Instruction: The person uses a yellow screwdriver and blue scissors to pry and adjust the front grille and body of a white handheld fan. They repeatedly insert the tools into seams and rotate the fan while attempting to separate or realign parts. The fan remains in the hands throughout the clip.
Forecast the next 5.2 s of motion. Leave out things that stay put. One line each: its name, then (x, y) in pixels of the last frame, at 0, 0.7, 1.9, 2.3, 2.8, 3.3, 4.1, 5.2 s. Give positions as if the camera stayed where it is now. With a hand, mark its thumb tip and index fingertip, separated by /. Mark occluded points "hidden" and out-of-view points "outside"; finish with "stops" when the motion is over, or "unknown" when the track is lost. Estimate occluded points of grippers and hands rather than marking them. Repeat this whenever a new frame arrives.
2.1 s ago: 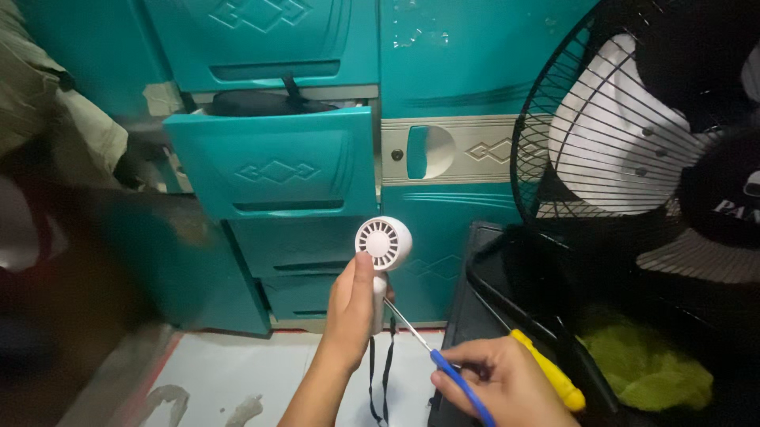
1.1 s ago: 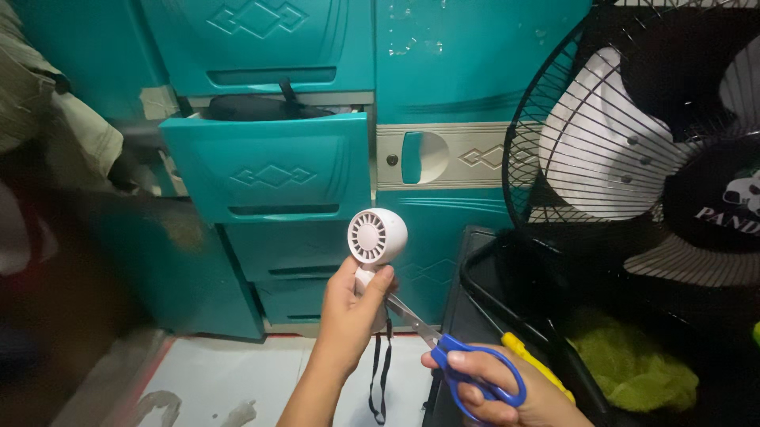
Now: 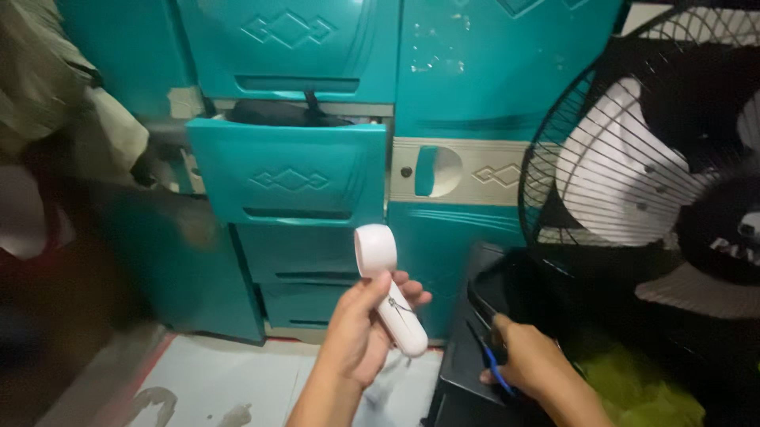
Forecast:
white handheld fan: (386, 287) (414, 299) (422, 296) (419, 298) (425, 295) (436, 309) (451, 312) (435, 302)
left hand: (381, 275)/(398, 276) (417, 287)/(432, 288) (437, 296)/(440, 284) (417, 285)/(433, 282) (428, 286)/(440, 281) (436, 292)/(454, 294) (457, 299)/(467, 302) (438, 293)/(446, 289)
right hand: (490, 386)/(502, 351) (440, 317)/(443, 309) (440, 321)/(447, 317) (452, 321)/(447, 311) (454, 312)/(459, 315) (470, 312)/(474, 309) (481, 308)/(487, 307) (463, 333)/(466, 327)

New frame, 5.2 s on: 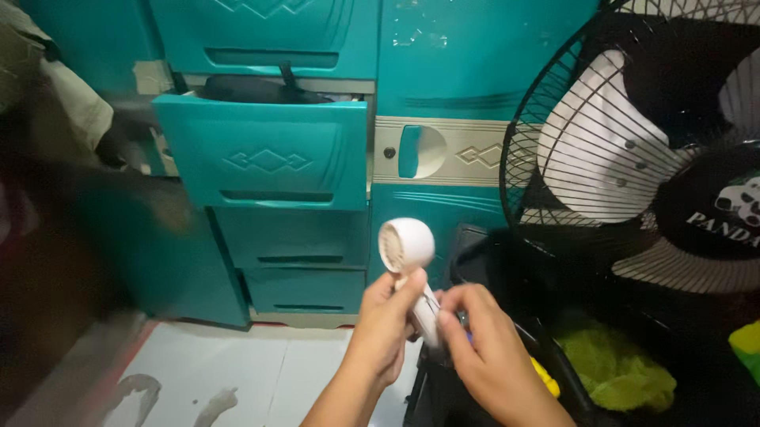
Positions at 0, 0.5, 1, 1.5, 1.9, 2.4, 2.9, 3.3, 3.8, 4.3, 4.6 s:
white handheld fan: (413, 285) (416, 294) (439, 308) (442, 308) (433, 295) (376, 275) (373, 262) (390, 263) (396, 263) (405, 265) (403, 259)
blue-handled scissors: (467, 336) (467, 336) (467, 336) (467, 336) (467, 336) (489, 336) (499, 327) (457, 347) (458, 342) (475, 341) (467, 333)
left hand: (417, 276)/(425, 271) (426, 283)/(423, 306) (455, 309)/(433, 314) (450, 306)/(447, 312) (438, 293)/(441, 298) (368, 266)/(383, 264) (366, 256)/(378, 248) (391, 261)/(399, 255) (399, 263)/(409, 262) (412, 272)/(414, 261) (412, 261)/(416, 252)
right hand: (440, 315)/(443, 308) (438, 325)/(433, 298) (448, 348)/(438, 324) (453, 350)/(445, 316) (474, 305)/(465, 321) (496, 343)/(487, 322) (499, 373)/(499, 320) (472, 380)/(461, 336) (467, 367)/(457, 321) (466, 365)/(464, 339) (460, 354)/(458, 328)

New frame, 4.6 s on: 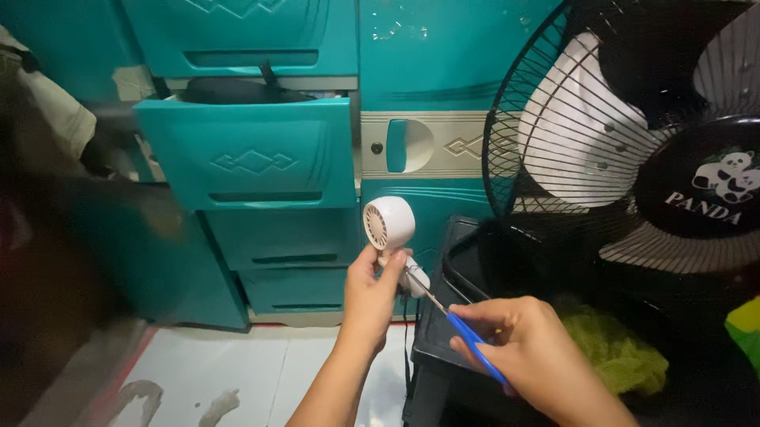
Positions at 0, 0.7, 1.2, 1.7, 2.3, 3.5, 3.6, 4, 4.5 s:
white handheld fan: (394, 251) (368, 240) (380, 257) (360, 256) (371, 255) (349, 246) (347, 247) (396, 255) (425, 235)
yellow screwdriver: (490, 316) (490, 316) (490, 316) (493, 290) (456, 310) (466, 305) (491, 303) (487, 315) (487, 315)
left hand: (402, 253)/(407, 245) (368, 239)/(377, 235) (377, 250)/(388, 249) (360, 255)/(365, 247) (371, 255)/(379, 252) (350, 240)/(360, 239) (348, 242)/(357, 239) (403, 255)/(404, 253) (436, 231)/(426, 232)
right hand: (452, 344)/(451, 318) (464, 342)/(464, 323) (485, 369)/(489, 357) (511, 334)/(522, 304) (478, 351)/(469, 309) (479, 321)/(472, 299) (507, 327)/(507, 293) (447, 310)/(462, 291) (451, 256)/(457, 260)

